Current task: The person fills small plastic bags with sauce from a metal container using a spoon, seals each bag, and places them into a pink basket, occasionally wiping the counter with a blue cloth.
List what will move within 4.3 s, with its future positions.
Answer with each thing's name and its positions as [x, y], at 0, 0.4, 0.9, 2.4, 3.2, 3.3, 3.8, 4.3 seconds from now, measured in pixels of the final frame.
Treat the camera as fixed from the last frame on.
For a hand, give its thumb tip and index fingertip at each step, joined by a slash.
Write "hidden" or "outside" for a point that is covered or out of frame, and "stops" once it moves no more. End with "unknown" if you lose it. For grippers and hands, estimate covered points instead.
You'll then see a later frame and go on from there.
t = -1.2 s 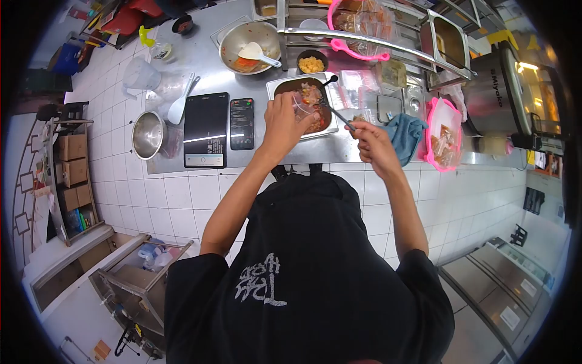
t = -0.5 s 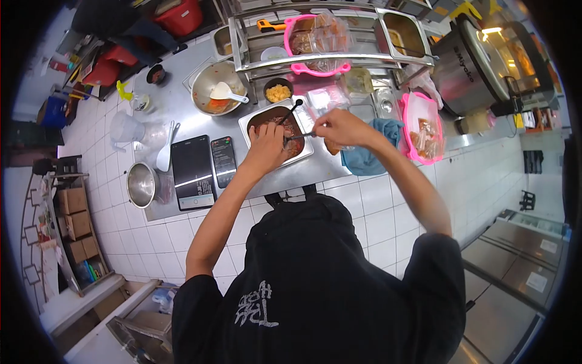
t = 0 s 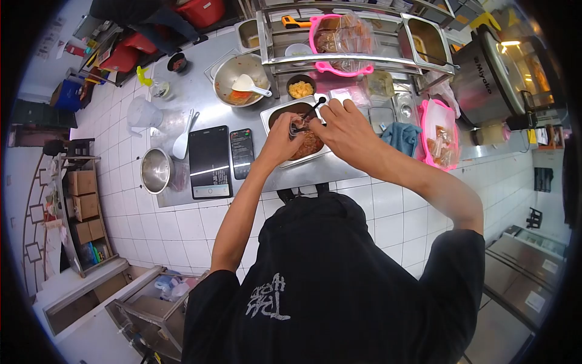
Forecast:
black long-handled spoon: [305, 128] [321, 126] [334, 122] [330, 129] [337, 123] [334, 123] [333, 128] [336, 120]
left hand: [303, 132]/[298, 118] [301, 134]/[293, 117] [296, 134]/[287, 114] [302, 129]/[284, 98] [298, 139]/[290, 96] [295, 137]/[289, 95] [303, 130]/[284, 95] [299, 127]/[279, 98]
right hand: [329, 130]/[322, 123] [342, 122]/[341, 119] [358, 119]/[366, 125] [354, 137]/[362, 138] [356, 123]/[364, 122] [355, 124]/[363, 123] [355, 130]/[364, 134] [360, 124]/[366, 132]

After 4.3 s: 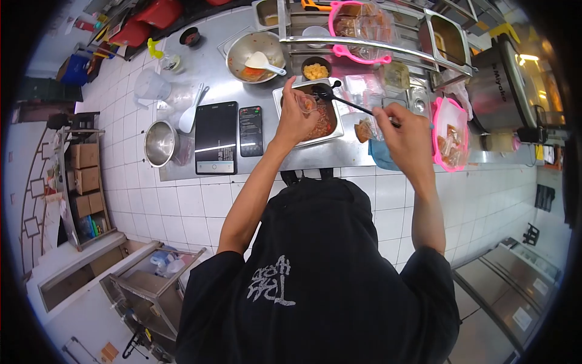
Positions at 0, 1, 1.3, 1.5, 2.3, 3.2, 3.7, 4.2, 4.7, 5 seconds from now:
black long-handled spoon: [352, 105] [331, 127] stops
small clear plastic bag: [307, 106] [314, 103] [314, 103] [314, 103] [468, 147] [452, 133] stops
blue cloth: [386, 154] [386, 154] [386, 154] [386, 154] [386, 154] [419, 129] [404, 135] [377, 143] stops
small clear plastic bag: hidden hidden hidden hidden hidden hidden hidden hidden [371, 103] [302, 147]
left hand: [312, 108]/[294, 76] [328, 103]/[290, 65] [329, 100]/[298, 59] [330, 102]/[296, 57] [399, 175]/[409, 158] [395, 149]/[397, 145] [383, 155]/[384, 152] [359, 167]/[350, 171] [294, 168]/[290, 173] [303, 160]/[301, 159]
right hand: [378, 109]/[383, 119] [326, 100]/[329, 96] [335, 96]/[338, 94] [335, 97]/[338, 95] [485, 146]/[483, 146] [406, 146]/[409, 142] [405, 149]/[407, 144] [347, 89]/[352, 88] [373, 95]/[372, 93] [304, 161]/[309, 159]

